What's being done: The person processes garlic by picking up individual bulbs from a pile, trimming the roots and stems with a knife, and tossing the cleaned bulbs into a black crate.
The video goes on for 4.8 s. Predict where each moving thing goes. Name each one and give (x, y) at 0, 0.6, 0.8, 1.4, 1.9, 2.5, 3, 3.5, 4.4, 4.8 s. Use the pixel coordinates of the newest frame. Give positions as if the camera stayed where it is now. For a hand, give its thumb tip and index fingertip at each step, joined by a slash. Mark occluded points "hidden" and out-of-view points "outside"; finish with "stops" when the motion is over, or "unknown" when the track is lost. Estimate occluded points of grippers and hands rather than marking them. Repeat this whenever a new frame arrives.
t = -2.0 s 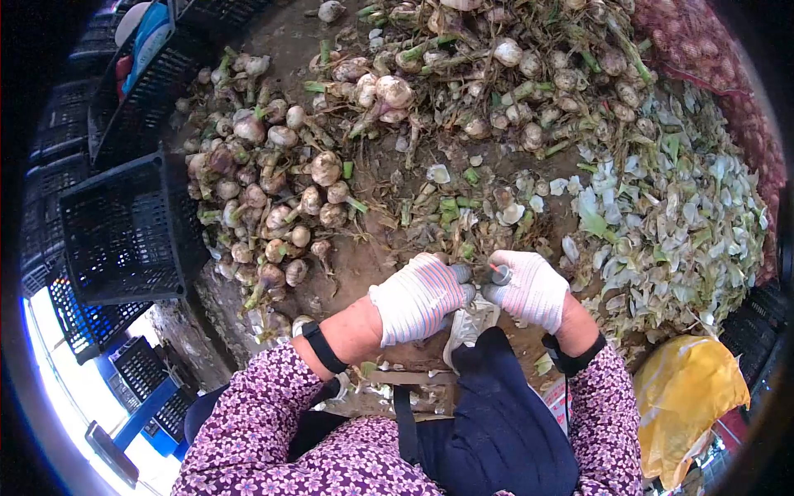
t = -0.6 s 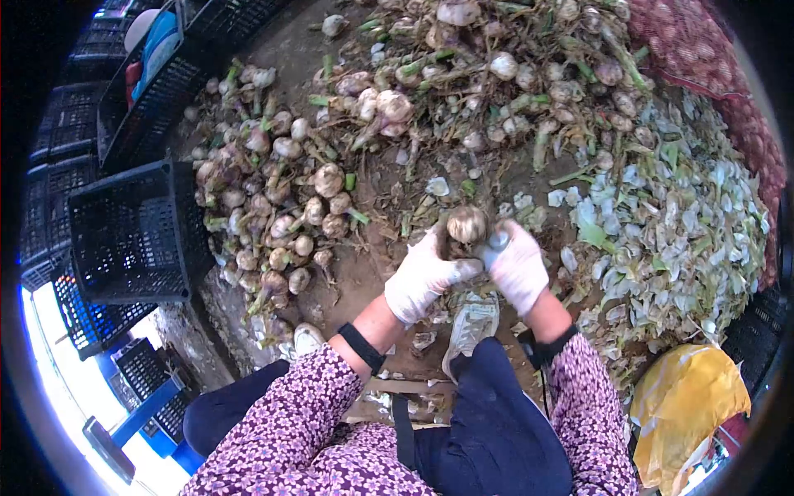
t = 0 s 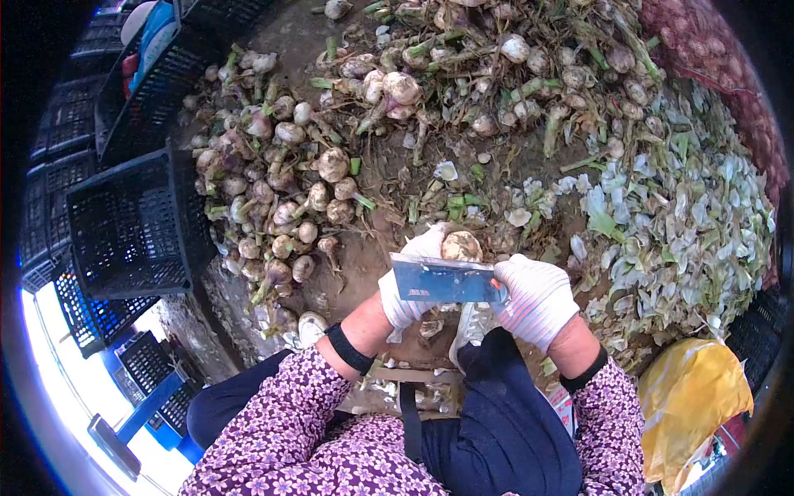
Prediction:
cleaver knife: (447, 281) (520, 251) (498, 251) (625, 128) (552, 204) (467, 263) (500, 220) (528, 158) (523, 208) (443, 280)
garlic bulb: (460, 249) (478, 272) (461, 250) hidden hidden hidden hidden hidden hidden hidden
garlic bulb: hidden hidden hidden (605, 150) (497, 246) (463, 243) (378, 206) hidden hidden hidden
garlic bulb: hidden hidden hidden hidden hidden hidden hidden hidden (437, 197) (454, 243)
left hand: (477, 279)/(467, 231) (467, 320)/(494, 292) (447, 296)/(471, 277) (446, 217)/(429, 186) (518, 271)/(513, 220) (476, 265)/(473, 245) (396, 219)/(402, 213) unknown
right hand: (496, 285)/(500, 281) (521, 285)/(525, 275) (513, 283)/(515, 275) (600, 164)/(607, 162) (497, 267)/(509, 253) (507, 291)/(502, 275) (512, 274)/(518, 257) (541, 201)/(549, 189) (505, 240)/(510, 228) (486, 286)/(492, 278)

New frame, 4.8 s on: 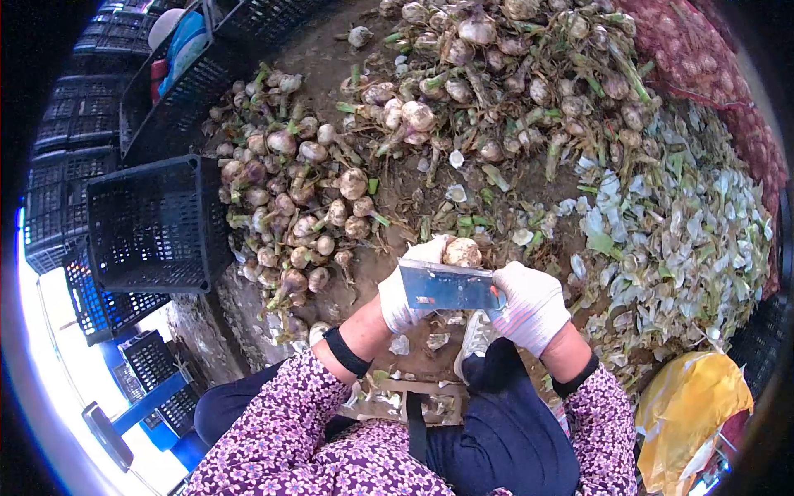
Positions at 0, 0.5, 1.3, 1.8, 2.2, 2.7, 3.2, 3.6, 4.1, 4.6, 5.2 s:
cleaver knife: (452, 288) (520, 236) (497, 120) (494, 172) (538, 186) (463, 281) (481, 286) (518, 246) (535, 179) (481, 206) (508, 198)
garlic bulb: (462, 254) (476, 305) hidden hidden hidden hidden hidden hidden hidden hidden hidden
garlic bulb: hidden hidden hidden (524, 188) (486, 250) (476, 252) (483, 264) (472, 292) (287, 144) hidden hidden
small garlic bulb: hidden hidden hidden hidden hidden hidden hidden hidden hidden (468, 265) (328, 68)
large garlic bulb: hidden hidden hidden hidden (479, 151) (479, 151) (479, 151) (479, 151) (479, 151) (479, 151) (475, 173)
left hand: (475, 287)/(468, 250) (484, 322)/(482, 296) (391, 231)/(381, 194) (454, 249)/(446, 235) (496, 283)/(488, 221) (485, 283)/(481, 240) (485, 317)/(487, 283) (475, 327)/(486, 296) (303, 196)/(284, 150) (477, 279)/(479, 227) (347, 156)/(341, 146)
right hand: (490, 294)/(495, 286) (538, 271)/(540, 265) (521, 150)/(530, 140) (511, 204)/(521, 190) (502, 230)/(507, 224) (503, 291)/(511, 285) (521, 281)/(521, 273) (538, 275)/(537, 264) (548, 216)/(554, 204) (469, 269)/(483, 250) (508, 217)/(511, 210)

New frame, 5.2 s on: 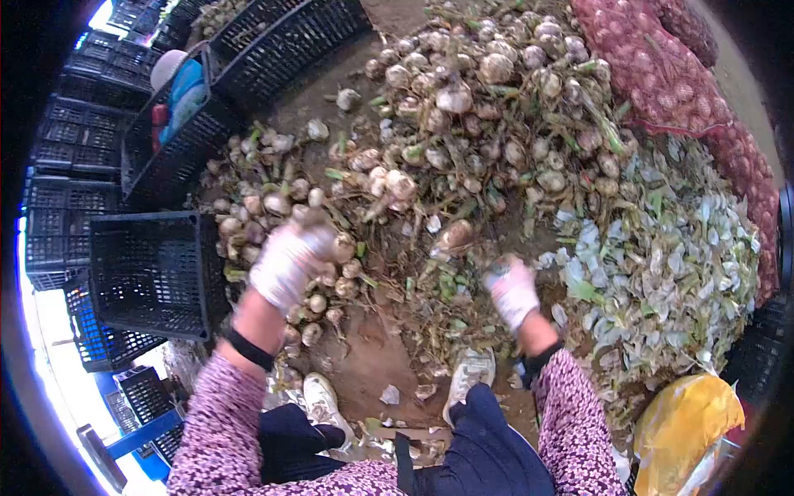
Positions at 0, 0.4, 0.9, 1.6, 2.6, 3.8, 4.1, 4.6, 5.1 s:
cleaver knife: (488, 258) (478, 301) (433, 343) (495, 306) (508, 199) (443, 349) (521, 300) (496, 301) (474, 201)
large garlic bulb: (457, 234) (437, 297) (447, 309) (450, 353) hidden hidden hidden hidden hidden
garlic bulb: hidden hidden hidden hidden hidden (444, 326) (449, 359) (369, 291) hidden
left hand: (334, 233)/(329, 219) (440, 310)/(449, 292) (456, 336)/(444, 291) (448, 381)/(456, 333) (329, 285)/(319, 256) (454, 351)/(452, 335) (456, 385)/(462, 350) (382, 318)/(390, 303) (405, 274)/(395, 251)
right hand: (487, 275)/(491, 269) (465, 342)/(473, 334) (471, 344)/(479, 339) (524, 327)/(525, 316) (524, 229)/(531, 225) (477, 347)/(479, 341) (527, 321)/(532, 316) (498, 319)/(503, 310) (472, 241)/(483, 223)

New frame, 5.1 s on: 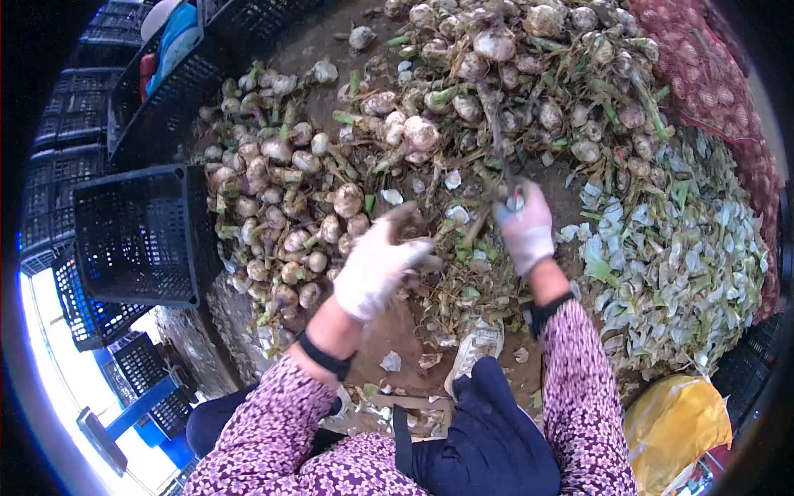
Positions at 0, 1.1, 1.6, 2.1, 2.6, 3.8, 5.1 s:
cleaver knife: (504, 161) (500, 275) (500, 301) (488, 268) (473, 269) (516, 282) (515, 290)
garlic bulb: (499, 192) (475, 328) (400, 273) hidden hidden hidden hidden
large pale garlic bulb: (421, 133) (421, 133) (421, 133) (423, 131) (466, 233) (468, 327) hidden
left hand: (428, 240)/(413, 210) (478, 355)/(483, 318) (405, 302)/(420, 288) (439, 154)/(404, 103) (476, 275)/(465, 208) (473, 369)/(482, 307) (283, 194)/(270, 149)
right hand: (498, 206)/(511, 186) (532, 299)/(533, 293) (504, 324)/(503, 311) (501, 298)/(506, 291) (512, 286)/(516, 278) (536, 311)/(538, 304) (514, 306)/(522, 293)

